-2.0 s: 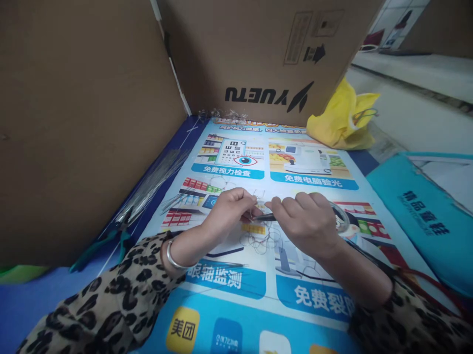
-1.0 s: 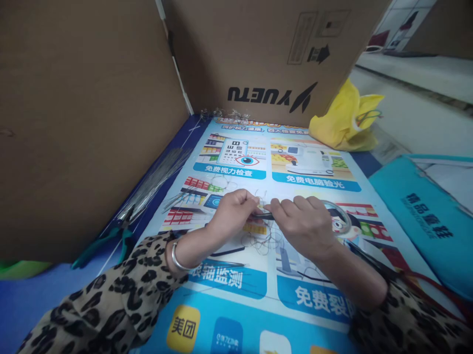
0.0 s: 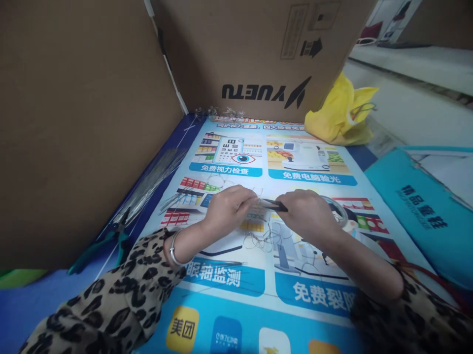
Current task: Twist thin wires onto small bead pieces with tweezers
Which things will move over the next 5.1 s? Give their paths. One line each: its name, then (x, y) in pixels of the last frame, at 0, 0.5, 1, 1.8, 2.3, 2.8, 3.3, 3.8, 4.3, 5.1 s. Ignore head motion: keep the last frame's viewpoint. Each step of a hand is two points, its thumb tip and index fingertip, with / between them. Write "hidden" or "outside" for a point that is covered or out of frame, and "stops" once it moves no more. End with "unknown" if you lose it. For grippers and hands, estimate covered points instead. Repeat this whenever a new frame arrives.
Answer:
dark needle-nose pliers: (277, 206) (280, 204) (285, 209) (281, 215) (283, 213) (281, 216) (279, 214) (279, 214) (279, 215) (276, 217)
beaded thin wire piece: (258, 207) (262, 208) (264, 213) (264, 214) (266, 212) (264, 215) (264, 215) (265, 215) (264, 215) (263, 218)
left hand: (254, 200)/(256, 204) (261, 208)/(262, 203) (260, 218)/(255, 220) (257, 215)/(256, 210) (254, 220)/(260, 209) (256, 218)/(260, 211) (259, 220)/(259, 211) (262, 222)/(263, 214) (257, 221)/(264, 216) (257, 221)/(262, 217)
right hand: (279, 207)/(283, 211) (277, 205)/(284, 208) (289, 210)/(289, 210) (287, 211)/(282, 209) (286, 209)/(283, 208) (282, 208)/(281, 209) (280, 208)/(278, 207) (280, 207)/(277, 207) (279, 209)/(278, 210) (278, 211)/(275, 210)

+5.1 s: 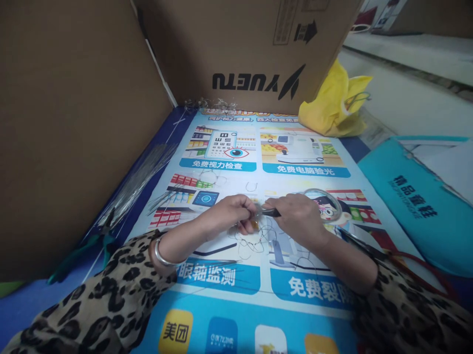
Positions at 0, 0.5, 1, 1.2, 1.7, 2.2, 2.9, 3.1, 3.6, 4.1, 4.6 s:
left hand: (251, 217)/(256, 213) (254, 217)/(255, 217) (248, 220)/(252, 215) (247, 221)/(251, 214) (245, 222)/(254, 218) (254, 215)/(254, 211) (256, 218)/(262, 221) (255, 224)/(261, 225) (259, 212)/(258, 213) (254, 206)/(254, 207) (261, 212)/(259, 208)
right hand: (272, 206)/(270, 205) (271, 203)/(270, 203) (272, 203)/(268, 203) (272, 203)/(268, 203) (272, 199)/(271, 199) (274, 204)/(272, 203) (273, 204)/(273, 205) (272, 202)/(274, 207) (270, 206)/(270, 207) (265, 208)/(271, 216) (268, 210)/(269, 214)

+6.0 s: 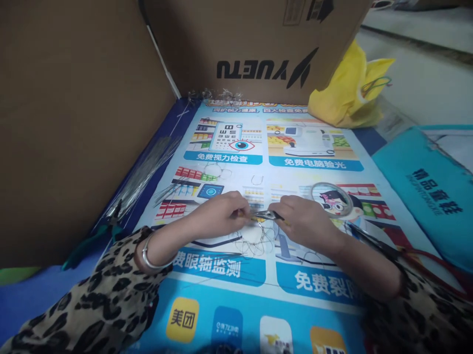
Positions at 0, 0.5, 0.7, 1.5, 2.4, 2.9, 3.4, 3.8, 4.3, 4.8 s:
left hand: (249, 220)/(247, 219) (248, 205)/(244, 217) (249, 206)/(244, 214) (248, 206)/(247, 213) (244, 217)/(248, 214) (241, 218)/(249, 214) (242, 216)/(248, 212) (242, 217)/(248, 213) (246, 213)/(245, 209) (244, 212)/(244, 207)
right hand: (276, 216)/(272, 211) (278, 214)/(273, 209) (278, 213)/(274, 208) (281, 206)/(275, 204) (279, 208)/(273, 206) (279, 206)/(273, 205) (277, 207)/(275, 208) (276, 210)/(274, 209) (279, 208)/(274, 201) (283, 206)/(276, 199)

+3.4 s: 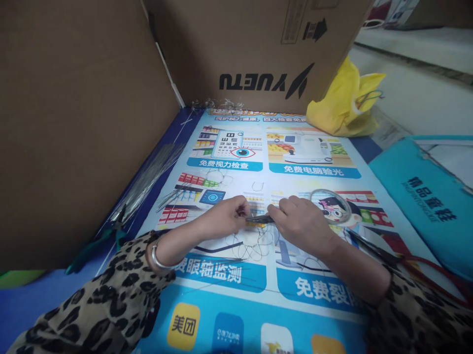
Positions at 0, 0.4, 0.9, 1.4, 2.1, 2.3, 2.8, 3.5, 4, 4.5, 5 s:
dark needle-nose pliers: (264, 218) (264, 218) (270, 213) (273, 214) (266, 218) (264, 219) (264, 219) (265, 221) (266, 221) stops

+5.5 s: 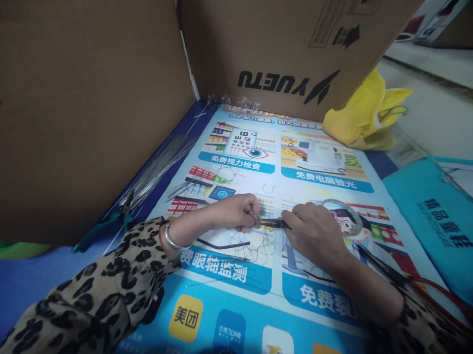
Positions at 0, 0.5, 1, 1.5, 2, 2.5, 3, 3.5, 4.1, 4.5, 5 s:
dark needle-nose pliers: (277, 222) (287, 215) (275, 228) (274, 224) (272, 226) (273, 227) (274, 226) (278, 223) (274, 223) (302, 183) (286, 180)
beaded thin wire piece: (259, 223) (261, 219) (259, 225) (259, 226) (258, 230) (258, 229) (258, 228) (259, 223) (259, 224) (269, 190) (272, 186)
left hand: (255, 225)/(258, 216) (257, 224)/(258, 214) (257, 223)/(258, 214) (254, 227)/(258, 218) (253, 234)/(259, 226) (252, 232)/(258, 226) (252, 227)/(258, 221) (257, 221)/(258, 213) (257, 222)/(260, 215) (266, 186)/(264, 179) (269, 188)/(266, 184)
right hand: (288, 222)/(288, 223) (296, 214)/(295, 214) (288, 219)/(283, 217) (285, 217)/(282, 215) (284, 219)/(279, 216) (284, 220)/(285, 223) (286, 221)/(288, 226) (290, 217)/(289, 219) (286, 216)/(285, 219) (300, 187)/(298, 188) (282, 187)/(274, 182)

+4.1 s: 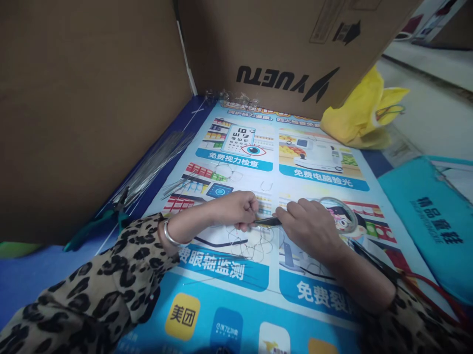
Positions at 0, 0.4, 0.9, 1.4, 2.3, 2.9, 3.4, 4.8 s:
dark needle-nose pliers: (272, 221) (301, 181) (284, 178) (287, 181) (290, 168) (290, 172) (286, 176) (283, 178)
beaded thin wire piece: (256, 222) (268, 188) (270, 184) (275, 190) (271, 182) (274, 183) (272, 182) (278, 184)
left hand: (255, 221)/(258, 213) (264, 184)/(262, 177) (267, 186)/(265, 182) (271, 188)/(269, 184) (266, 173)/(262, 179) (270, 177)/(266, 184) (266, 176)/(264, 182) (274, 183)/(274, 187)
right hand: (284, 214)/(283, 217) (298, 185)/(297, 186) (280, 185)/(272, 181) (282, 190)/(279, 191) (283, 174)/(279, 183) (285, 178)/(284, 184) (281, 180)/(287, 189) (283, 190)/(278, 185)

